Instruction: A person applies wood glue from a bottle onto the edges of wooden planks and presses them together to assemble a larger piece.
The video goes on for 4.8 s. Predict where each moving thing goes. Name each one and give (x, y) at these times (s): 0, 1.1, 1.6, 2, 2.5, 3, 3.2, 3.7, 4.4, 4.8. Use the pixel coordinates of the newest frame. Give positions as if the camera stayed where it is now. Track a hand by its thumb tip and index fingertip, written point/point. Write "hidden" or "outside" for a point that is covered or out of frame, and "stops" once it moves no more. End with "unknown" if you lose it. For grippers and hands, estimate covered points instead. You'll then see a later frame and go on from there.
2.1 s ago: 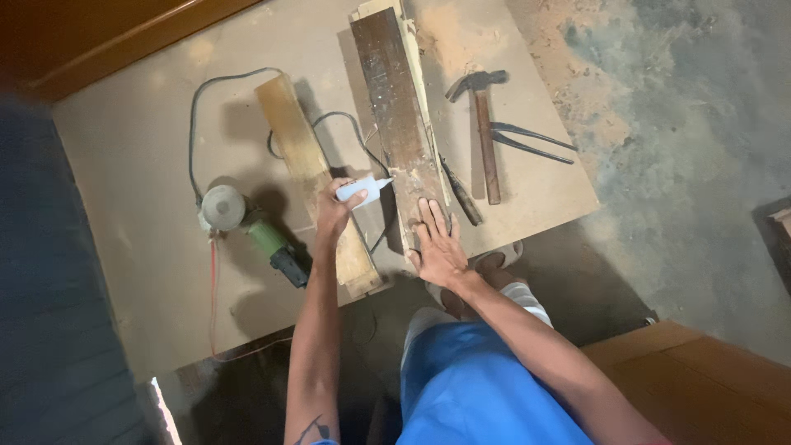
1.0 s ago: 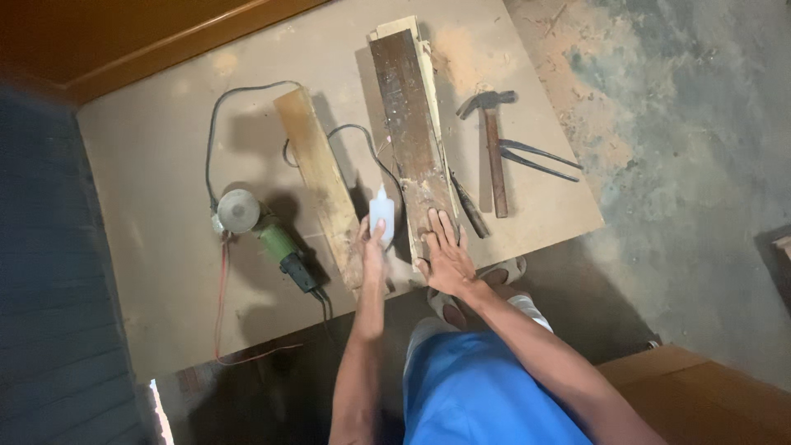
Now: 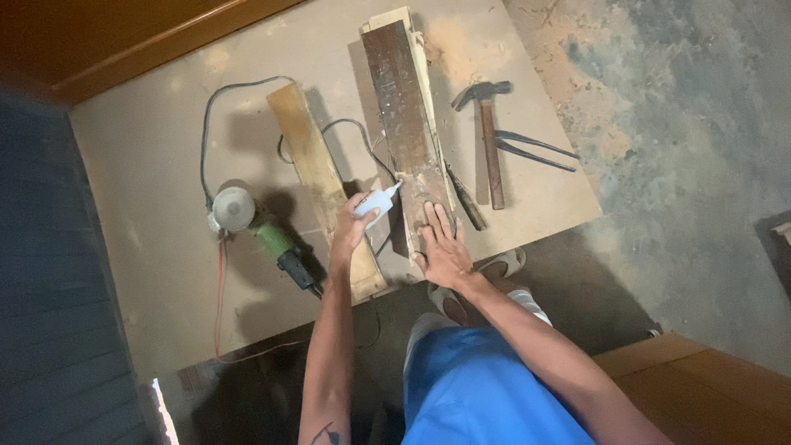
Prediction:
white glue bottle: (377, 204) (374, 198) (373, 199) (369, 234) (370, 231) (380, 229) (379, 226) (374, 230) (368, 308) (367, 315)
left hand: (381, 208)/(374, 193) (380, 203)/(371, 192) (382, 208)/(369, 190) (383, 231)/(355, 230) (385, 224)/(358, 240) (392, 222)/(367, 231) (393, 219)/(366, 227) (391, 228)/(368, 235) (385, 301)/(356, 315) (378, 310)/(360, 321)
right hand: (412, 253)/(424, 234) (413, 256)/(424, 235) (416, 252)/(425, 232) (440, 215)/(444, 203) (473, 83)/(465, 77) (448, 80)/(439, 51) (450, 85)/(443, 49) (437, 146)/(438, 147) (435, 167)/(435, 167) (446, 166)/(441, 161)

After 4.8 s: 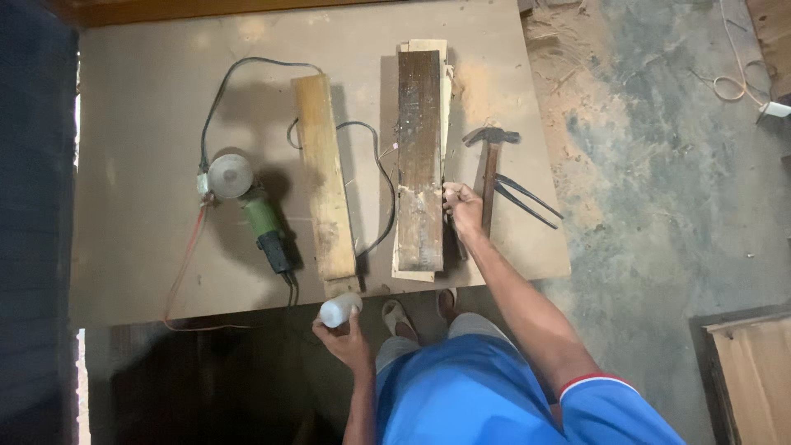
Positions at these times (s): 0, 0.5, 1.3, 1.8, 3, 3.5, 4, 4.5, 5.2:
white glue bottle: (339, 310) (338, 313) (347, 298) (353, 293) (471, 219) (469, 202) stops
left hand: (351, 309)/(331, 315) (352, 313)/(329, 318) (359, 299)/(337, 303) (365, 294)/(343, 297) (446, 256)/(389, 234) (441, 260)/(392, 221) stops
right hand: (446, 190)/(442, 185) (436, 185)/(442, 189) (422, 203)/(448, 171) (435, 213)/(437, 185) (464, 234)/(482, 212) (474, 220)/(483, 197) stops

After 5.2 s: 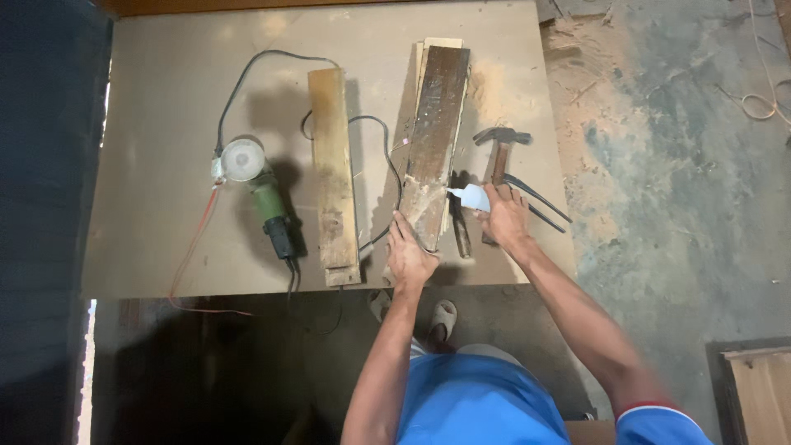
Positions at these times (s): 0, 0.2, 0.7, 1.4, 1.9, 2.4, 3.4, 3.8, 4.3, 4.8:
white glue bottle: (472, 197) (472, 197) (472, 197) (472, 199) (489, 203) (486, 199) (478, 194) stops
dark brown wooden plank: (434, 150) (433, 150) (434, 150) (433, 150) (435, 150) (434, 149) (427, 146) (411, 158) (405, 163) (403, 168)
left hand: (436, 257)/(394, 213) (436, 257)/(392, 211) (436, 257)/(393, 212) (437, 258)/(392, 212) (434, 257)/(397, 212) (441, 261)/(402, 212) (455, 251)/(406, 232) (444, 245)/(420, 243) (438, 262)/(383, 246) (428, 268)/(386, 251)
right hand: (478, 216)/(486, 192) (481, 216)/(486, 190) (480, 216)/(484, 190) (482, 220)/(486, 191) (472, 216)/(495, 201) (468, 210)/(490, 198) (448, 246)/(418, 249) (449, 255)/(449, 248) (454, 257)/(441, 251) (448, 257)/(442, 255)

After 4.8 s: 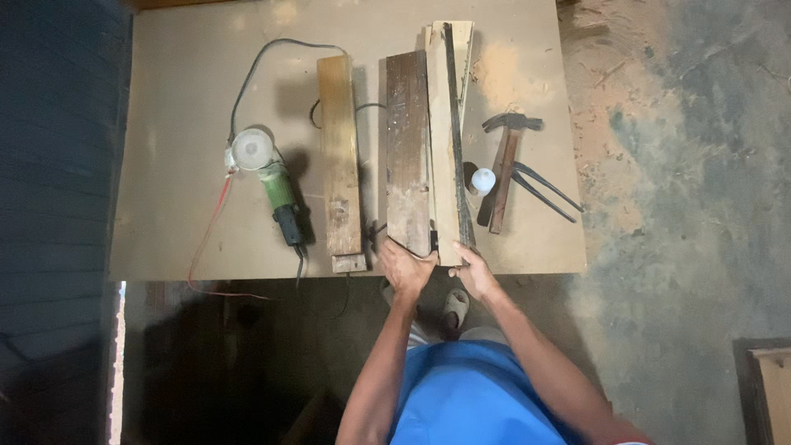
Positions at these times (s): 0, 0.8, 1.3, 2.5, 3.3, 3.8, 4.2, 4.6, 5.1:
dark brown wooden plank: (408, 155) (378, 164) (382, 132) (339, 122) stops
pale wooden plank with rough edges: (445, 145) (440, 145) (445, 138) (437, 110) (443, 119) (442, 124) (440, 145) (447, 132) (447, 132)
left hand: (431, 255)/(389, 237) (340, 237)/(383, 227) (387, 248)/(379, 232) (363, 210)/(313, 197) (454, 218)/(404, 193) (454, 222)/(403, 198) (452, 228)/(403, 207) (477, 163)/(417, 144) (468, 159)/(423, 137)
right hand: (451, 244)/(447, 242) (443, 240)/(422, 233) (473, 225)/(439, 219) (432, 222)/(426, 237) (502, 85)/(507, 68) (504, 86)/(503, 89) (519, 49)/(524, 63) (491, 70)/(495, 49) (450, 89)/(454, 88)

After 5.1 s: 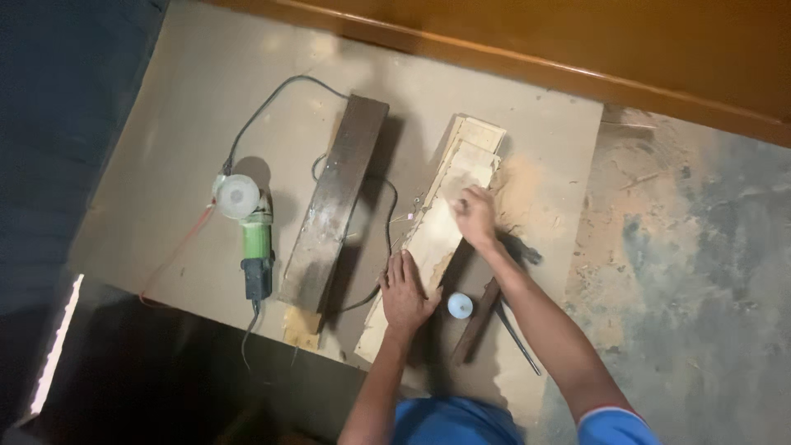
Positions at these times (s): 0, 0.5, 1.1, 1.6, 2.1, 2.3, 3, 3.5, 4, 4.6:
right hand: (453, 202)/(457, 204) (444, 199)/(444, 201) (451, 226)/(440, 204) (448, 226)/(439, 203) (516, 192)/(518, 175) (503, 189)/(503, 182) (450, 199)/(451, 201) (448, 204)/(439, 200) (436, 215)/(441, 201) (435, 222)/(434, 203)

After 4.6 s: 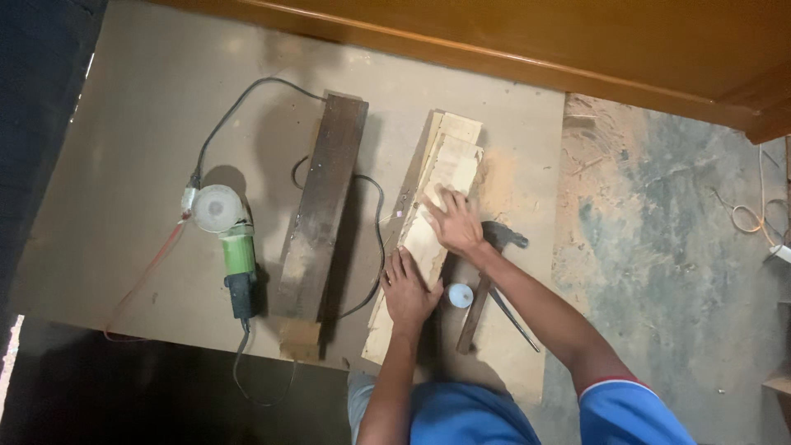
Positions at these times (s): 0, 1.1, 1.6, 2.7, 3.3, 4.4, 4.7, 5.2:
white glue bottle: (460, 295) (460, 295) (460, 295) (460, 295) (460, 295) (390, 195) (399, 191) (401, 188)
left hand: (441, 282)/(402, 248) (441, 284)/(402, 249) (441, 283)/(403, 248) (439, 280)/(399, 246) (441, 280)/(400, 245) (382, 215)/(385, 191) (384, 209)/(393, 186) (386, 204)/(400, 179)
right hand: (426, 215)/(422, 197) (429, 207)/(428, 184) (432, 215)/(424, 195) (478, 175)/(480, 156) (454, 321)/(465, 276) (394, 283)/(439, 253) stops

